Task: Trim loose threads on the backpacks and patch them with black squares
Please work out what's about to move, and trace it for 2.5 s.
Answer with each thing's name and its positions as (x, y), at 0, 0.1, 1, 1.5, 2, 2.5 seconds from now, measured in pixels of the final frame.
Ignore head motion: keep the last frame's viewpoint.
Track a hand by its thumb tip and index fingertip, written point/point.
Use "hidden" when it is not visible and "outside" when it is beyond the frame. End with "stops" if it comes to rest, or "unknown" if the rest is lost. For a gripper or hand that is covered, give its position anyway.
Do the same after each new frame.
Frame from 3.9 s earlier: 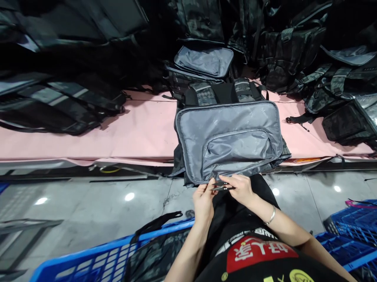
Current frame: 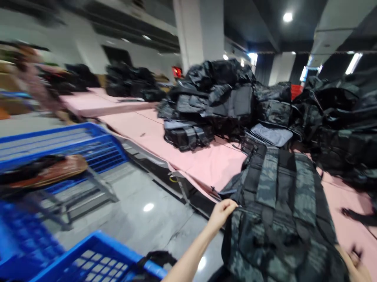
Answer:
camouflage backpack: (279, 210) (279, 219) (281, 206) (283, 207) (283, 199) (285, 197)
black thread snips with red ribbon: hidden (354, 259) (286, 256) (276, 241) (288, 245) (278, 244)
left hand: (237, 206)/(237, 210) (237, 206)/(237, 211) (252, 223)/(248, 229) (226, 239)/(222, 244) (257, 223)/(257, 223) (259, 220)/(260, 227)

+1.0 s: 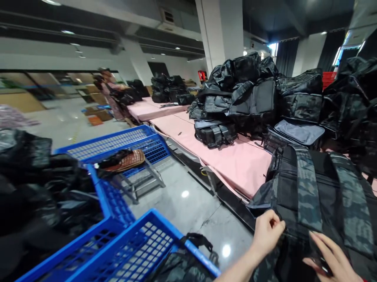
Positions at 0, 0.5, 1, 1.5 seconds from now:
camouflage backpack: (315, 210) (317, 211) (318, 203) (319, 201)
black thread snips with red ribbon: (323, 265) (310, 247) (326, 254) (313, 250)
left hand: (282, 223)/(278, 228) (254, 232)/(251, 237) (288, 224)/(287, 223) (290, 221)/(291, 229)
right hand: (309, 256)/(308, 234) (308, 244)/(301, 232) (323, 256)/(320, 248) (309, 250)/(307, 246)

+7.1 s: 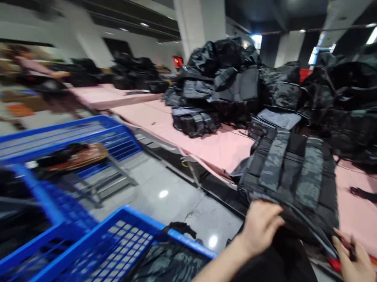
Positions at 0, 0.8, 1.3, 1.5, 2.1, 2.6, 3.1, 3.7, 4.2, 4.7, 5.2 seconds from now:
camouflage backpack: (289, 184) (294, 171) (299, 174) (304, 173) (303, 179) (293, 180) (293, 175) (293, 174) (292, 174) (291, 173) (289, 173)
black thread snips with red ribbon: (352, 251) (352, 232) (354, 259) (350, 239) (349, 255) (329, 274) (297, 233) (279, 223) (287, 223) (283, 224) (282, 223)
left hand: (279, 226)/(279, 217) (253, 185)/(252, 176) (260, 195)/(253, 178) (262, 190)/(258, 175) (274, 209)/(267, 219) (273, 229)/(271, 230) (278, 221)/(277, 216) (275, 226)/(275, 232) (273, 229)/(270, 222) (272, 225)/(272, 221) (271, 226)/(272, 221)
right hand: (337, 241)/(341, 230) (342, 223)/(330, 223) (339, 246)/(331, 229) (336, 226)/(331, 235) (331, 239)/(329, 247) (314, 262)/(312, 264) (301, 240)/(297, 231) (285, 225)/(281, 223) (289, 229)/(287, 223) (285, 230)/(282, 225) (285, 229)/(283, 223)

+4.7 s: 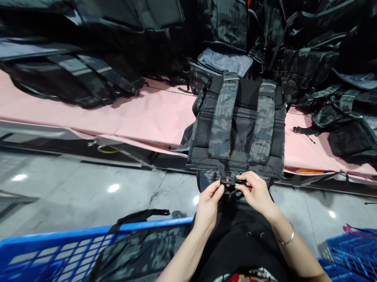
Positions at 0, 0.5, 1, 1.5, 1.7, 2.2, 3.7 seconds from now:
black thread snips with red ribbon: (237, 181) (236, 180) (236, 183) (234, 182) (234, 181) (268, 184) (257, 188)
left hand: (226, 186)/(227, 181) (225, 186)/(227, 181) (225, 186)/(227, 181) (226, 187)/(228, 182) (226, 187)/(227, 182) (248, 191)/(248, 181) (245, 192)/(248, 195)
right hand: (239, 185)/(236, 181) (239, 184)/(237, 180) (240, 185)/(237, 184) (239, 183)/(236, 184) (238, 184)/(236, 183) (265, 185)/(266, 181) (250, 184)/(253, 193)

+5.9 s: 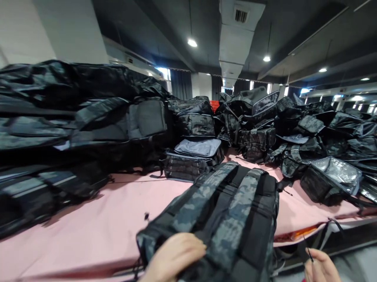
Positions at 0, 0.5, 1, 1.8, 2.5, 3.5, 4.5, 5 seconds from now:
camouflage backpack: (215, 223) (206, 223) (195, 222) (194, 222) (191, 223) (198, 223) (196, 227) (197, 227)
black thread snips with red ribbon: hidden (289, 228) (259, 213) (242, 273) (270, 227) (252, 250) (239, 253) (270, 258)

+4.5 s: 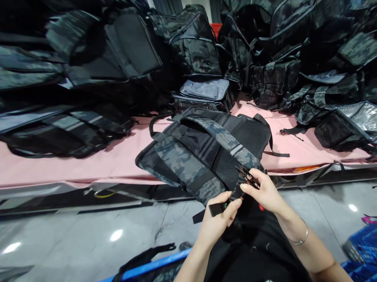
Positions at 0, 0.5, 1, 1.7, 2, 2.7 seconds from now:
camouflage backpack: (206, 155) (206, 155) (210, 159) (209, 152) (209, 151) (201, 145)
black thread snips with red ribbon: (247, 176) (274, 182) (271, 188) (252, 198) (262, 176) (251, 201)
left hand: (241, 199)/(240, 204) (232, 201)/(233, 201) (71, 198)/(94, 196) unknown
right hand: (241, 187)/(249, 187) (267, 183)/(268, 187) (262, 190)/(261, 191) (246, 198)/(247, 181) (254, 177)/(258, 164) (244, 203)/(246, 209)

